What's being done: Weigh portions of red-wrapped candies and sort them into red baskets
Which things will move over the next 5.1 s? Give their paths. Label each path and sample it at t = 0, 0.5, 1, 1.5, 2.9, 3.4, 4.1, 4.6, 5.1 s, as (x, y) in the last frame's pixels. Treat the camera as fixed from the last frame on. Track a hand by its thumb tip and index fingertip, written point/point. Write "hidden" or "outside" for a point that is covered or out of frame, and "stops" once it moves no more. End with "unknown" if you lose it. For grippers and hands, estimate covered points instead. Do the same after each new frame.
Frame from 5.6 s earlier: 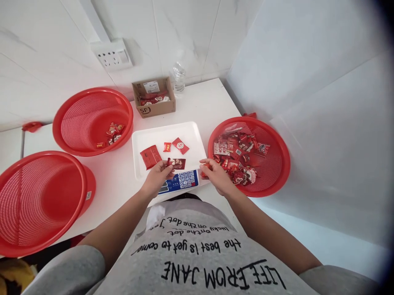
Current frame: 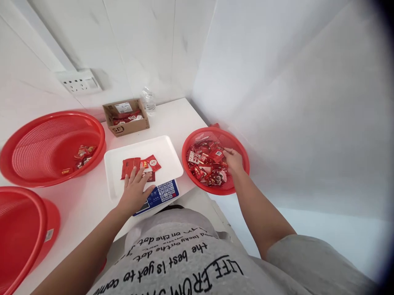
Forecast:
empty red plastic basket: (15, 238) (15, 238) (15, 238) (15, 238) (15, 238) (15, 238) (15, 238) outside (3, 287)
red and gold patterned candy packet: hidden hidden (208, 148) (147, 170) (160, 161) (151, 169) (145, 170) (149, 171) (149, 171)
left hand: (153, 184)/(151, 174) (156, 186)/(155, 176) (160, 190)/(159, 181) (148, 191)/(144, 178) (155, 172)/(152, 161) (148, 184)/(142, 171) (139, 188)/(134, 174) (88, 215)/(77, 202) (101, 219)/(90, 204)
right hand: (222, 150)/(222, 148) (223, 146)/(222, 144) (207, 146)/(205, 147) (153, 163)/(151, 159) (161, 168)/(158, 158) (154, 175)/(149, 165) (144, 170)/(141, 160) (168, 173)/(168, 165) (180, 177)/(184, 166)

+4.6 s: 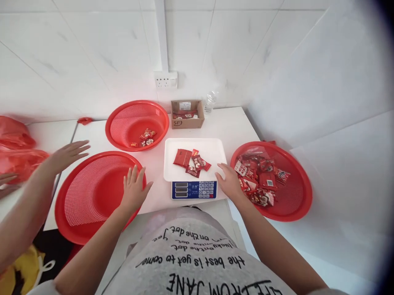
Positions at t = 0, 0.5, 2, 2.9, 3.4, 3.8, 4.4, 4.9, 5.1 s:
empty red plastic basket: (100, 195) (97, 203) (128, 136) stops
large plain red packet: (182, 158) (182, 158) (182, 158) (189, 155) (183, 153) (189, 154) (188, 158) (162, 153) (143, 136)
dark red candy packet: (193, 170) (193, 170) (193, 170) (196, 165) (197, 162) (196, 163) (190, 170) (165, 157) (145, 138)
red and gold patterned candy packet: (196, 163) (196, 163) (196, 163) (196, 161) (203, 158) (197, 160) (190, 164) (162, 158) (143, 139)
left hand: (150, 179)/(144, 167) (154, 186)/(148, 172) (145, 159)/(150, 150) (194, 169)/(194, 152) (184, 156)/(186, 149) (197, 152)/(193, 151) (193, 150)/(190, 153) (164, 143)/(164, 141) (140, 127)/(139, 126)
right hand: (217, 171)/(216, 163) (225, 179)/(230, 170) (228, 175)/(234, 169) (199, 168)/(198, 153) (205, 158)/(203, 152) (200, 155)/(200, 152) (183, 160)/(180, 151) (190, 156)/(188, 147) (189, 160)/(186, 152)

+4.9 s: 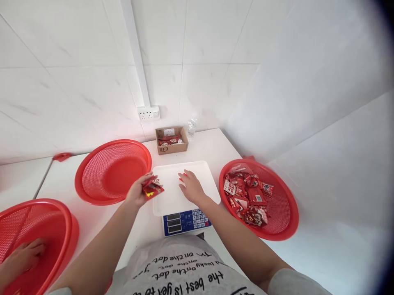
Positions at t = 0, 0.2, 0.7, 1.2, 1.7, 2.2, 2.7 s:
large plain red packet: (151, 185) (129, 170) hidden hidden hidden hidden hidden
small orange-red candy: (183, 176) (183, 179) (185, 186) (178, 195) (175, 199) (179, 198) (116, 166)
dark red candy packet: (154, 189) (132, 171) stops
red and gold patterned candy packet: (151, 191) (130, 172) (133, 180) stops
left hand: (152, 176)/(152, 173) (126, 162)/(125, 161) (146, 172)/(145, 170) (176, 197)/(176, 199) (172, 202)/(172, 201) (175, 198)/(174, 200) (136, 174)/(140, 174)
right hand: (180, 185)/(178, 175) (180, 188)/(175, 180) (185, 186)/(179, 183) (174, 197)/(174, 186) (172, 202)/(171, 201) (179, 202)/(179, 203) (241, 203)/(239, 197)

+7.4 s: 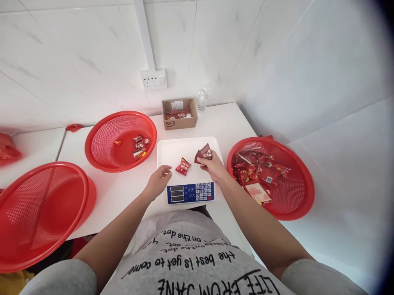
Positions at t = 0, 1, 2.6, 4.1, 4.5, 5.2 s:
small bright red candy packet: (183, 167) (180, 161) (184, 170) hidden (176, 165) (173, 167)
maroon packet with white picture: (204, 153) (203, 166) (199, 156) stops
dark red and gold candy packet: (202, 158) (202, 171) (194, 173) hidden (212, 167) (202, 182)
left hand: (173, 173)/(173, 169) (179, 169)/(181, 164) (188, 166)/(186, 167) unknown
right hand: (197, 158)/(203, 151) (201, 176)/(203, 161) (190, 164)/(190, 171) unknown

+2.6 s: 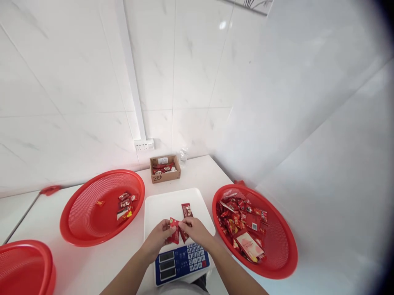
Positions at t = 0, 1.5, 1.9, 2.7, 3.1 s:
small bright red candy packet: (174, 231) hidden (166, 224) (163, 228) hidden
dark red and gold candy packet: (184, 233) hidden (200, 223) (193, 244) (252, 243)

